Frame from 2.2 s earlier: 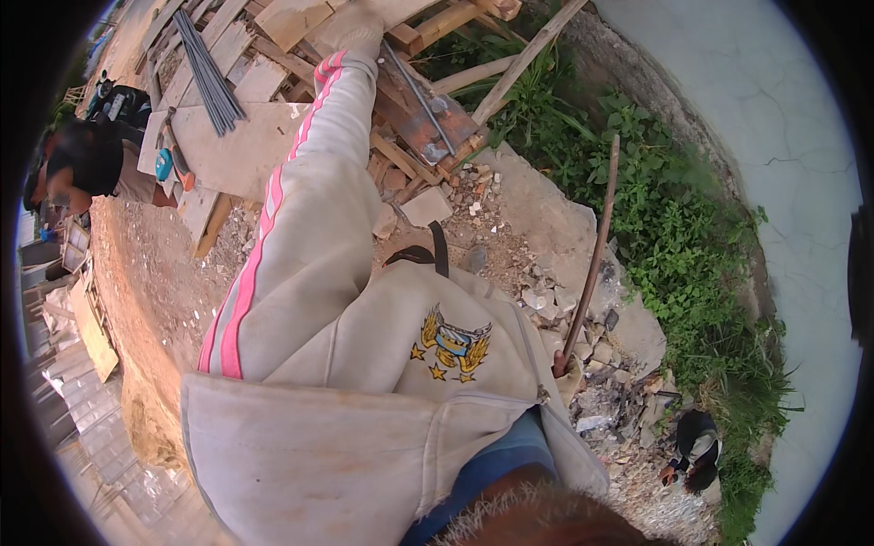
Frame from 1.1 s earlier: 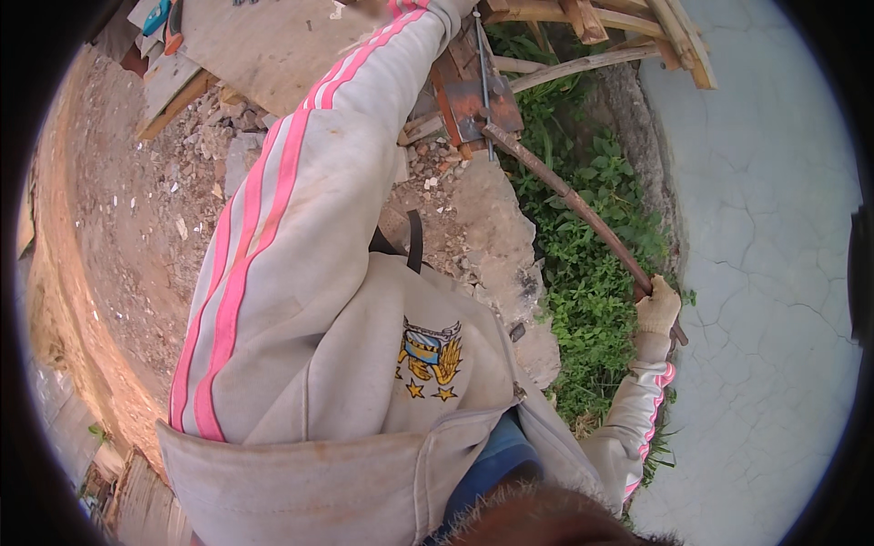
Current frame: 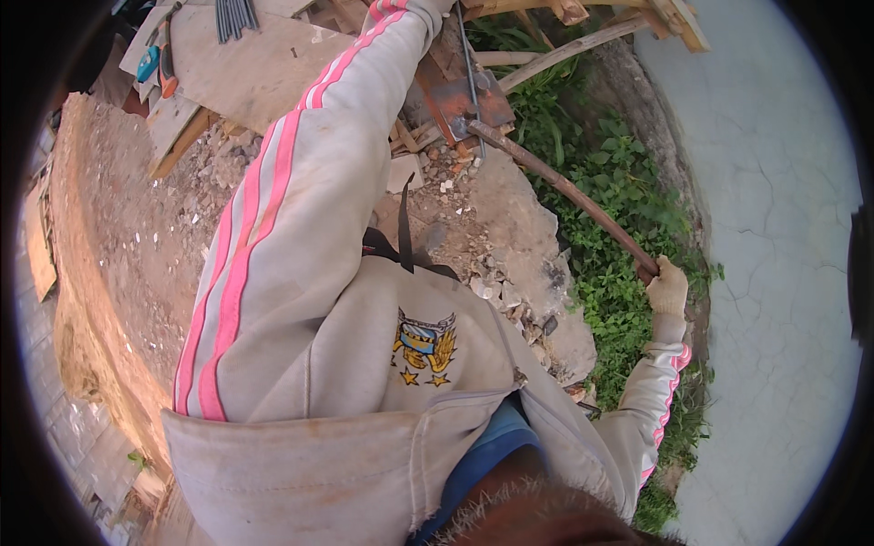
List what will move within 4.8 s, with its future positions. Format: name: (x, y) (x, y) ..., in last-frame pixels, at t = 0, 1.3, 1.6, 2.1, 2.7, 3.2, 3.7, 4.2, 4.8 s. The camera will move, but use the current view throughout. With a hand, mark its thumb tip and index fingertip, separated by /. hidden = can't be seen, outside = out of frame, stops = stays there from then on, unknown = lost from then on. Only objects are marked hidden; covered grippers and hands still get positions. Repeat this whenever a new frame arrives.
rusty rebar bending lever: (576, 195) (542, 294) (545, 293) (544, 279) (530, 290) (452, 304) (436, 297) (349, 277) (280, 216)
thin gray steel rebar rod: (460, 25) (474, 15) outside outside outside outside outside stops
left hand: outside (480, 12)/outside (489, 9)/outside (483, 7)/outside (487, 11)/outside (484, 10)/(485, 4) (370, 361)/(372, 365) (318, 327)/(324, 331) (239, 243)/(246, 250)
right hand: (655, 275)/(656, 265) (488, 436)/(494, 435) (502, 428)/(509, 430) (517, 415)/(524, 417) (483, 431)/(487, 432) (347, 412)/(354, 415) (359, 398)/(374, 408) (264, 341)/(269, 351) (225, 243)/(210, 267)

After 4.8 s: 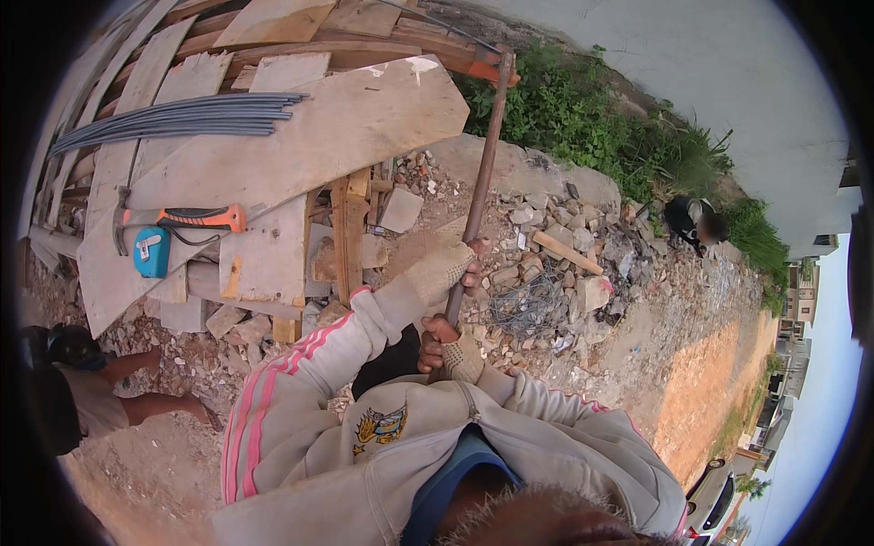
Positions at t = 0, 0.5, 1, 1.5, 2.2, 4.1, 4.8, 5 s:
rusty rebar bending lever: (479, 198) (475, 212) (636, 187) (592, 170) (524, 141) (600, 21) (575, 79) (568, 85)
thin gray steel rebar rod: (393, 5) (393, 5) (393, 5) (416, 5) (401, 15) outside (483, 42) (477, 52)
left hand: (480, 244)/(482, 251) (489, 234)/(479, 245) (637, 240)/(622, 242) (430, 18)/(415, 12) (410, 29)/(410, 23) unknown
right hand: (425, 316)/(440, 343) (413, 319)/(419, 323) (560, 295)/(562, 299) (581, 234)/(580, 243) (552, 196)/(551, 216) (580, 59)/(582, 58) (585, 120)/(589, 129) (582, 121)/(587, 130)

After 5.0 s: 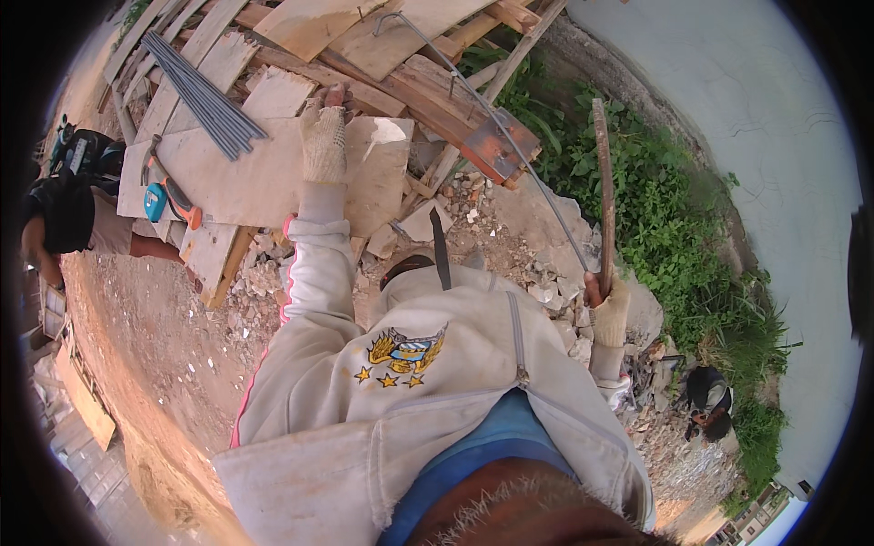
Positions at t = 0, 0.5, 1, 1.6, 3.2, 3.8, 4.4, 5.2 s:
rusty rebar bending lever: (608, 218) (610, 224) (612, 246) (620, 250) (614, 230) (618, 195) (577, 128) (621, 224)
thin gray steel rebar rod: (500, 126) (496, 123) (474, 89) (461, 77) (511, 153) (464, 80) (437, 61) (512, 152)
left hand: (340, 84)/(348, 85) (429, 72)/(400, 44) (451, 75)/(407, 37) (457, 78)/(412, 38) (461, 82)/(413, 39) (469, 86)/(416, 37) (469, 82)/(417, 35) (461, 74)/(410, 49)
right hand: (589, 274)/(593, 284) (592, 280)/(596, 292) (591, 295)/(592, 309) (590, 303)/(592, 314) (638, 265)/(651, 268) (607, 227)/(619, 237) (584, 170)/(605, 183) (638, 248)/(651, 251)

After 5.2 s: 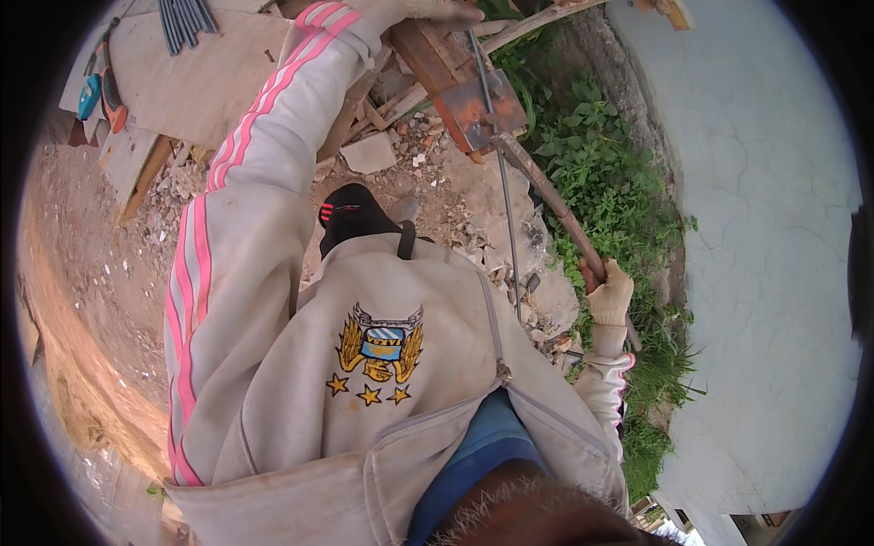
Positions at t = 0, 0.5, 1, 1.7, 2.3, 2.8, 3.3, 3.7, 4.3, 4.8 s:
rusty rebar bending lever: (576, 232) (594, 195) (583, 195) (565, 197) (547, 244) (536, 269) (519, 277) (503, 287) (480, 298) (455, 308)
thin gray steel rebar rod: (494, 123) (486, 114) (480, 123) (480, 125) (500, 139) (504, 139) (497, 146) (495, 152) (490, 152) (471, 155)
right hand: (585, 263)/(598, 271) (611, 217)/(625, 219) (603, 217)/(618, 221) (617, 287)/(624, 279) (523, 371)/(534, 366) (513, 383)/(525, 379) (472, 397)/(487, 393) (439, 402)/(450, 401) (403, 398)/(413, 402) (381, 393)/(391, 398)

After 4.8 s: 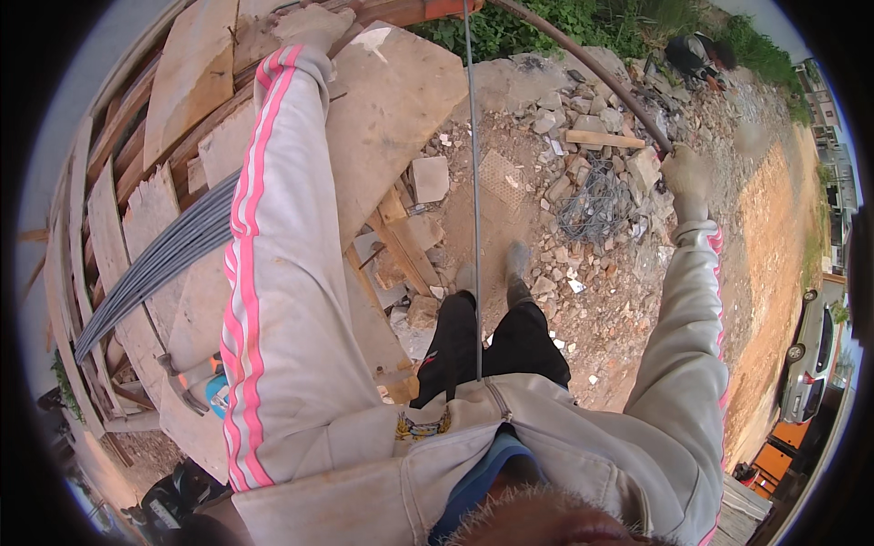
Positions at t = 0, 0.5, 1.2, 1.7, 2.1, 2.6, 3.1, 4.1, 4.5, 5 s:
rusty rebar bending lever: (595, 67) (588, 65) (570, 58) (579, 53) (490, 100) (557, 87) (583, 46) outside stops
thin gray steel rebar rod: (467, 25) (465, 24) (458, 7) (450, 6) outside outside outside outside stops
left hand: (354, 8)/(302, 4) (347, 13)/(306, 11) (349, 14)/(299, 4) (331, 1)/outside outside outside outside (426, 117)/(419, 124) (419, 120)/(407, 123) (412, 133)/(401, 137)
right hand: (667, 153)/(672, 152) (661, 154)/(663, 152) (655, 150)/(661, 150) (608, 137)/(615, 143) (480, 148)/(470, 141) (536, 134)/(536, 133) (569, 70)/(567, 70) (577, 5)/(585, 10) stops

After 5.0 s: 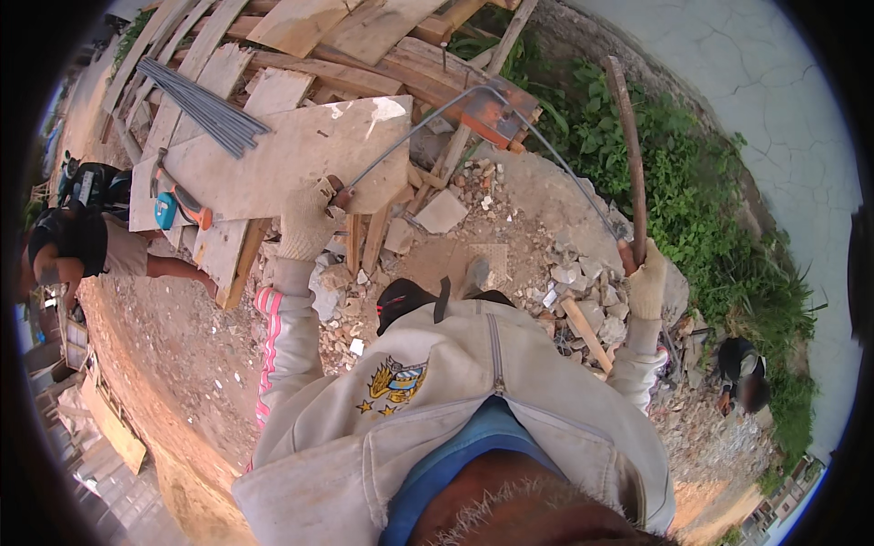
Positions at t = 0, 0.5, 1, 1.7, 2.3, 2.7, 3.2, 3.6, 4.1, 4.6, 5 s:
rusty rebar bending lever: (636, 175) (622, 148) (611, 142) (611, 155) (609, 155) (607, 162) (617, 189) (624, 172) (630, 134) (632, 142) (624, 140)
thin gray steel rebar rod: (489, 89) (468, 66) (465, 70) (466, 65) (471, 71) (471, 69) (473, 71) (470, 69) (466, 67) (467, 69) (472, 74)
left hand: (343, 197)/(337, 192) (326, 183)/(319, 178) (387, 124)/(376, 111) (442, 77)/(428, 70) (444, 76)/(431, 69) (444, 76)/(434, 70) (441, 75)/(433, 69) (439, 79)/(429, 71) (435, 78)/(437, 73) (432, 80)/(430, 76) (427, 77)/(425, 71)
right hand: (623, 240)/(632, 254) (611, 216)/(621, 226) (599, 208)/(611, 220) (593, 220)/(604, 233) (594, 220)/(605, 230) (598, 223)/(609, 232) (640, 234)/(655, 239) (647, 197)/(661, 200) (670, 146)/(663, 136) (669, 155)/(666, 146) (716, 179)/(714, 160)

